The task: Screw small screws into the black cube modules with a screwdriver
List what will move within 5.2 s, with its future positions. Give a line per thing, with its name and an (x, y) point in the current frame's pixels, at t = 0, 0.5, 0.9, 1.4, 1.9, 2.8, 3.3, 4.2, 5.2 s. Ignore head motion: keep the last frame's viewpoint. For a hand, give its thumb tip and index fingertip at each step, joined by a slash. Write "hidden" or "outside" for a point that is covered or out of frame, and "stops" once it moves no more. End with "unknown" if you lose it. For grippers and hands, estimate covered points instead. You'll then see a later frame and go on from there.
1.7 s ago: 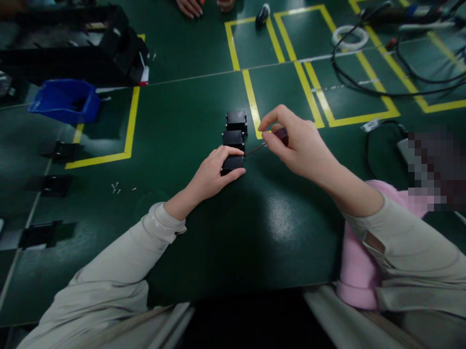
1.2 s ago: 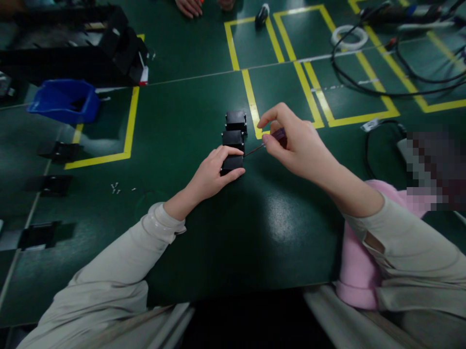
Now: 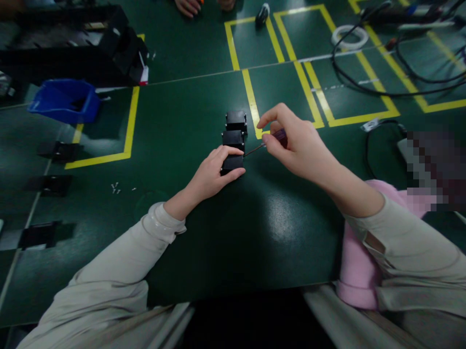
right hand: (263, 138)/(257, 131) (260, 138)/(259, 137) (261, 139)/(259, 137) (261, 138)/(258, 135) (262, 137)/(256, 131) (260, 139)/(259, 141) (263, 139)/(256, 135) (264, 137)/(257, 129) (261, 138)/(260, 140)

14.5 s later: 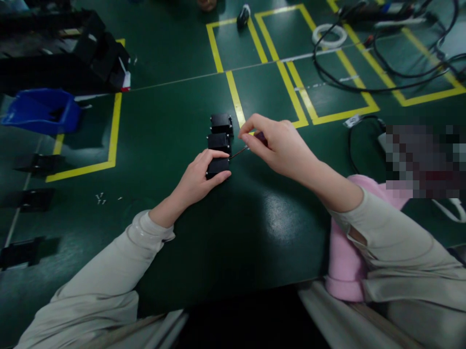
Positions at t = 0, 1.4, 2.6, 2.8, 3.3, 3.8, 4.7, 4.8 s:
right hand: (244, 137)/(241, 140) (245, 135)/(239, 134) (242, 137)/(243, 137) (246, 136)/(240, 129) (244, 134)/(242, 135) (242, 135)/(243, 136) (246, 136)/(240, 130) (245, 136)/(240, 131)

